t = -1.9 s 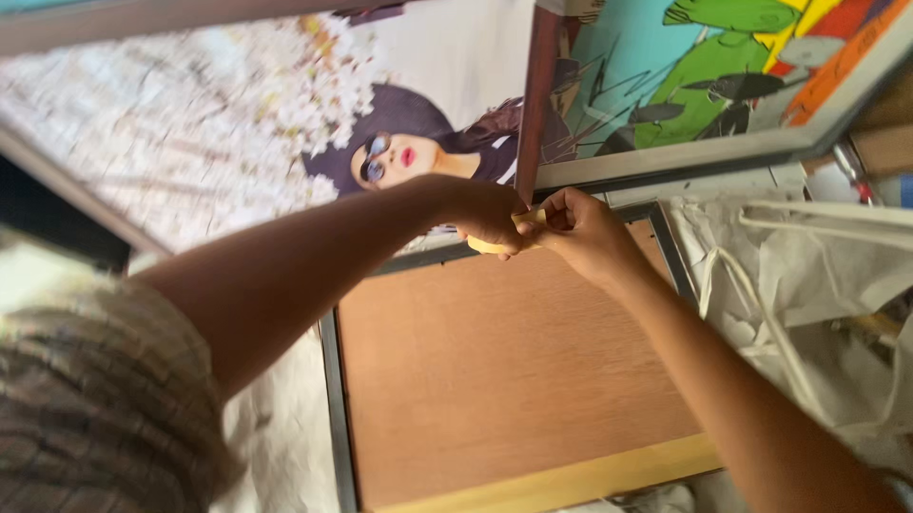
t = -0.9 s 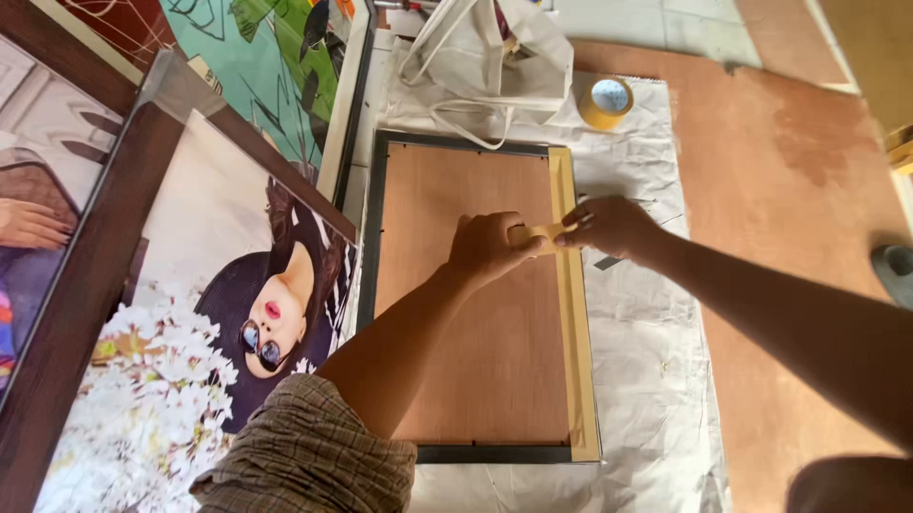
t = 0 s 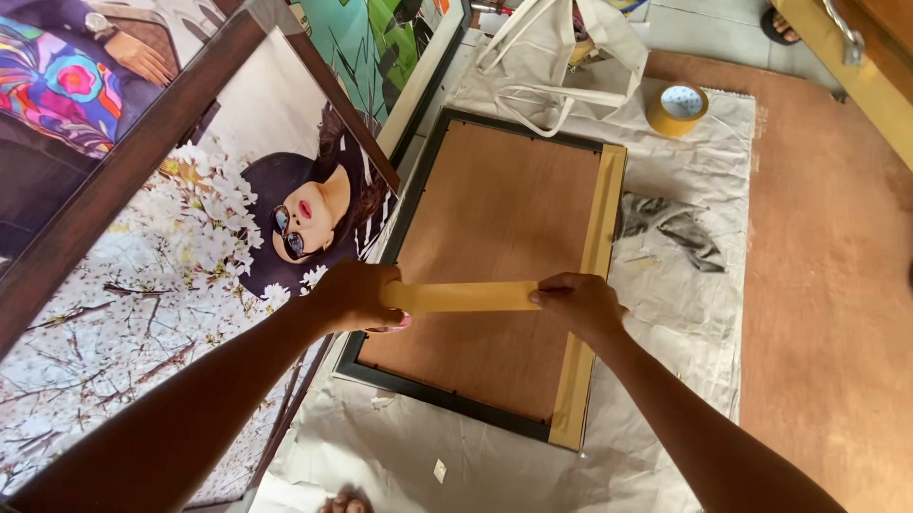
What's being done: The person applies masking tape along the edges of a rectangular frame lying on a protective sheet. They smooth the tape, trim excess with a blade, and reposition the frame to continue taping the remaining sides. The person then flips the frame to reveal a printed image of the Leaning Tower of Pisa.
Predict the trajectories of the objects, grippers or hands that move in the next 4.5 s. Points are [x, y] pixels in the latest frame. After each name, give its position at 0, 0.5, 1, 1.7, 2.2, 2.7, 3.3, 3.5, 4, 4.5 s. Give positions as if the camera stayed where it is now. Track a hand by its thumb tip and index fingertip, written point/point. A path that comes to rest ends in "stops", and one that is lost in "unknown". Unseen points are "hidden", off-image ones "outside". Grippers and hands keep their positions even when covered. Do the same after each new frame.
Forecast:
tan tape roll with red-printed core: [389, 305] [404, 286] [443, 238] [395, 304] [385, 285] [495, 260] [508, 259] [523, 257] [519, 259] [449, 224]
left hand: [403, 322]/[398, 292] [415, 297]/[412, 280] [461, 258]/[450, 244] [416, 308]/[399, 295] [417, 283]/[404, 281] [494, 270]/[497, 236] [514, 275]/[530, 252] [518, 278]/[540, 263] [521, 286]/[508, 292] [468, 234]/[461, 215]
right hand: [534, 296]/[540, 287] [550, 307]/[560, 299] [576, 266]/[587, 257] [589, 340]/[599, 334] [602, 292]/[607, 298] [597, 239]/[637, 215] [527, 225]/[534, 221] [550, 214]/[531, 220] [514, 239]/[515, 224] [581, 240]/[597, 242]

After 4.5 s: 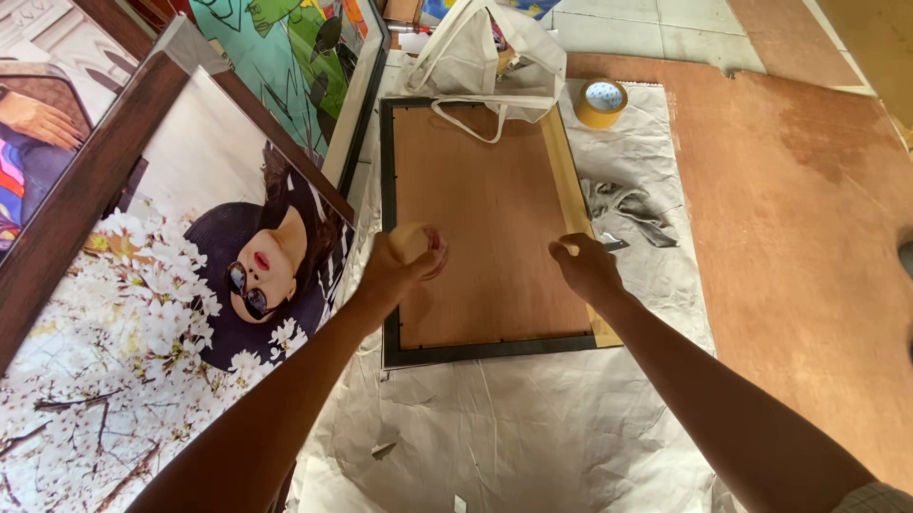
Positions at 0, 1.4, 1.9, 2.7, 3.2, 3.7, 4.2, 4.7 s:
tan tape roll with red-printed core: [418, 249] [477, 262] [506, 250] [523, 308] [505, 276] [522, 312] [478, 307] [386, 297]
black picture frame with brown backing board: [488, 221] [528, 228] [579, 226] [560, 222] [526, 213] stops
grey cloth rag: [628, 212] [793, 259] [805, 267] stops
small flat metal blade: [615, 245] hidden [691, 256] [709, 221] [533, 351] [546, 399] stops
left hand: [441, 256]/[427, 238] [469, 252]/[449, 267] [497, 239]/[493, 226] [506, 300]/[505, 284] [508, 282]/[493, 284] [509, 346]/[520, 315] [485, 331]/[486, 293] [407, 288]/[380, 295]
right hand: [546, 241]/[558, 240] [796, 238]/[797, 257] [683, 256]/[687, 268] [702, 222]/[704, 228] [548, 361]/[550, 363] [546, 271]/[521, 280] [537, 284]/[544, 272] [629, 277]/[652, 270]

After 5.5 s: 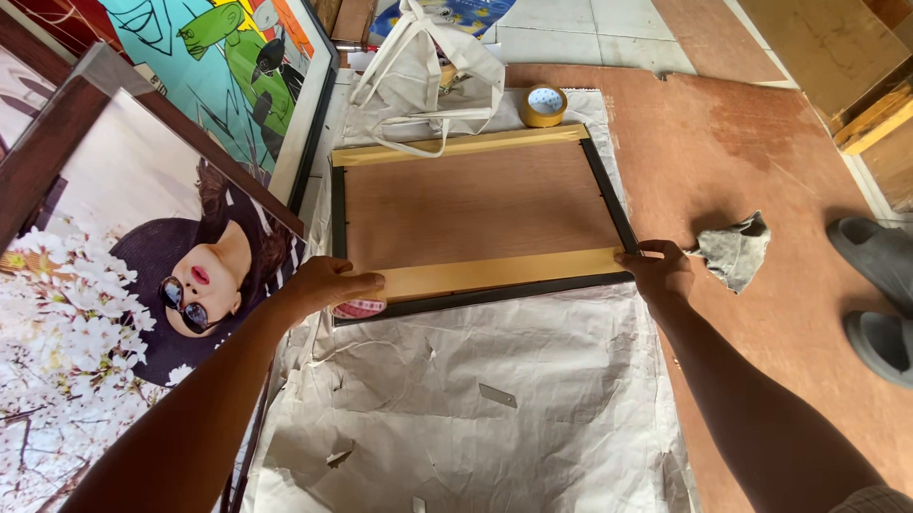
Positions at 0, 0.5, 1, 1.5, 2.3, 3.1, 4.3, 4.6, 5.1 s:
tan tape roll with red-printed core: [358, 295] [369, 292] [381, 294] [388, 297] stops
left hand: [378, 283]/[341, 292] [404, 291]/[378, 279] [405, 285]/[392, 270] [410, 284]/[395, 268] [408, 286]/[397, 271] [409, 291]/[396, 278] [405, 294]/[392, 281] stops
right hand: [617, 255]/[641, 244] [637, 259]/[662, 252] [638, 264]/[655, 254] [638, 264]/[654, 255] [638, 265]/[656, 255] [634, 252]/[665, 249] [645, 257]/[645, 253] [646, 258]/[645, 252] [470, 337]/[478, 288]

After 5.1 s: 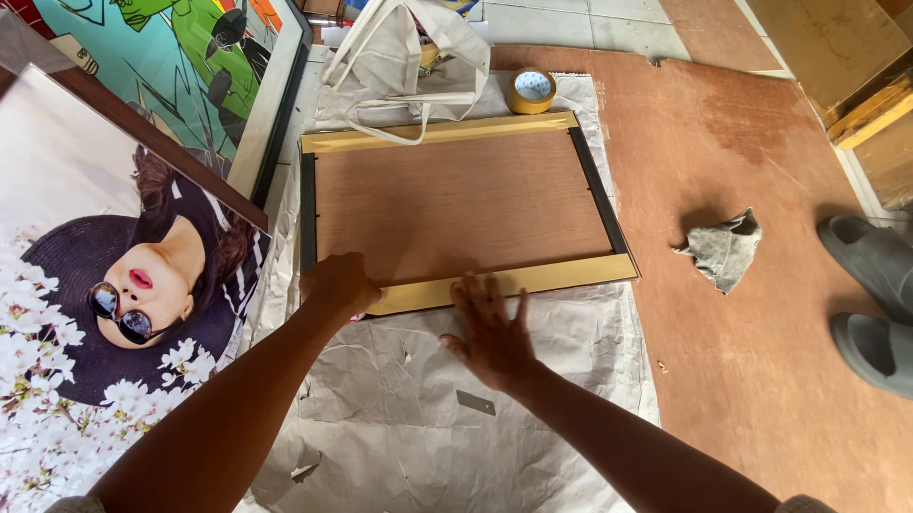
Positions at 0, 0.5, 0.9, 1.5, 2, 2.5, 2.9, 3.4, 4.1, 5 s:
tan tape roll with red-printed core: [357, 302] [373, 310] [320, 319] [310, 332] [311, 332] [321, 325] [312, 322] stops
black picture frame with brown backing board: [456, 208] [471, 205] stops
grey cloth rag: [723, 249] [723, 249] [723, 249] [723, 249] [723, 249] [723, 249] [729, 241] [599, 253] [556, 270] [647, 238]
left hand: [376, 297]/[358, 279] [409, 288]/[380, 278] [367, 311]/[350, 312] [361, 319]/[344, 309] [357, 321]/[346, 309] [359, 318]/[336, 294] [538, 275]/[533, 238] [508, 285]/[516, 262] [494, 326]/[495, 285] [528, 287]/[550, 276]
right hand: [445, 340]/[455, 288] [545, 296]/[561, 258] [548, 288]/[568, 252] [548, 284]/[568, 250] [546, 284]/[568, 251] [501, 301]/[511, 252] [714, 246]/[711, 242] [598, 266]/[599, 254] [544, 269]/[548, 262] [639, 246]/[637, 230]

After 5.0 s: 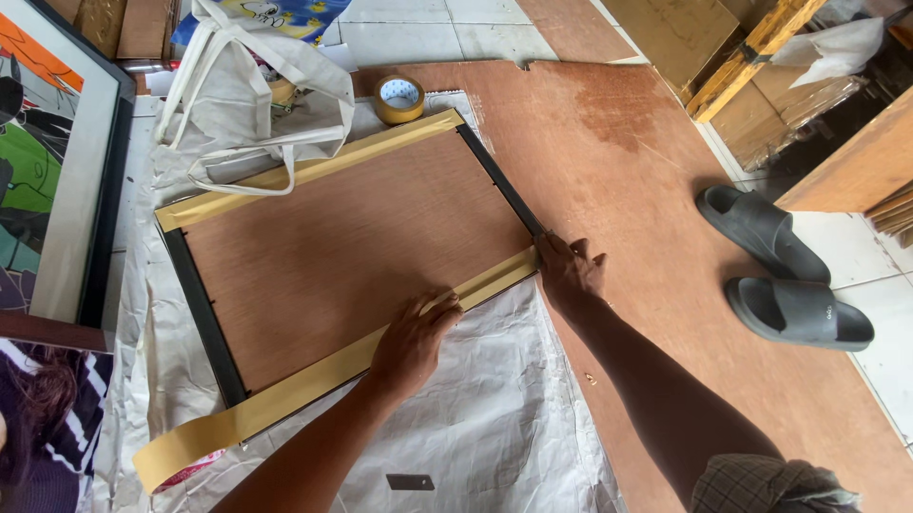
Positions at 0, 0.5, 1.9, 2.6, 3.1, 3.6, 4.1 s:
tan tape roll with red-printed core: [178, 456] [178, 456] [178, 456] [199, 440] hidden hidden hidden
grey cloth rag: [549, 245] [548, 249] [482, 317] [294, 396] [299, 389] [251, 413] [252, 410]
left hand: [440, 331]/[460, 314] [443, 327]/[463, 312] [350, 387]/[356, 374] [232, 413]/[232, 383] [224, 423]/[230, 388] stops
right hand: [543, 258]/[538, 241] [536, 274]/[530, 256] [451, 345]/[433, 305] [313, 425]/[272, 399] [326, 416]/[282, 396] [273, 440]/[236, 414] [263, 448]/[240, 422]

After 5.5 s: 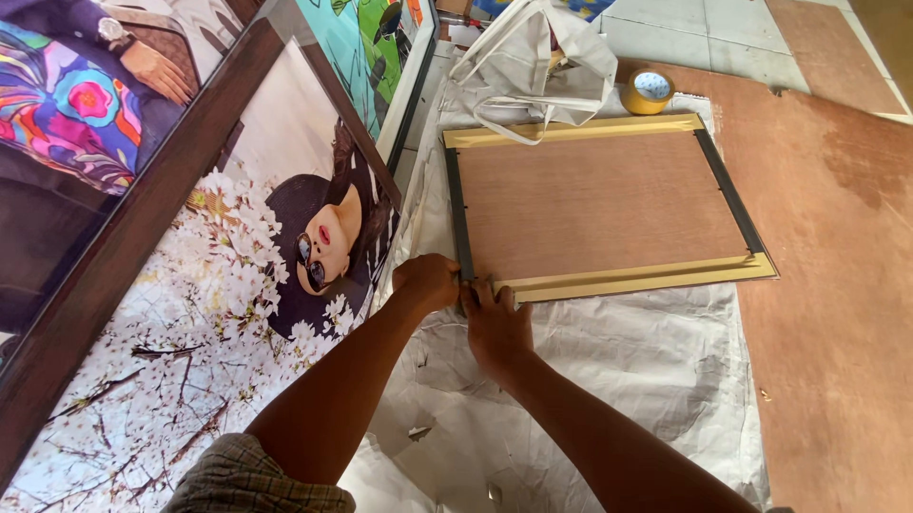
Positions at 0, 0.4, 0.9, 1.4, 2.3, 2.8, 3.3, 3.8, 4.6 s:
tan tape roll with red-printed core: hidden [421, 287] [421, 287] [442, 294] hidden hidden hidden hidden [440, 299]
grey cloth rag: [478, 289] [470, 457] stops
small flat metal blade: hidden hidden [570, 394] [483, 289] [469, 281] [468, 283] [469, 305] [474, 326] [483, 360]
left hand: [456, 292]/[460, 273] [485, 284]/[487, 260] [533, 326]/[534, 319] [454, 275]/[459, 263] [454, 283]/[472, 270] [454, 290]/[463, 276] [451, 286]/[453, 275] [454, 286]/[448, 260] [439, 319]/[446, 291]
right hand: [480, 324]/[465, 291] [494, 347]/[498, 359] [573, 401]/[579, 391] [473, 302]/[490, 287] [466, 296]/[472, 301] [465, 298]/[468, 301] [469, 313]/[470, 315] [471, 342]/[490, 350] [493, 310]/[491, 326]

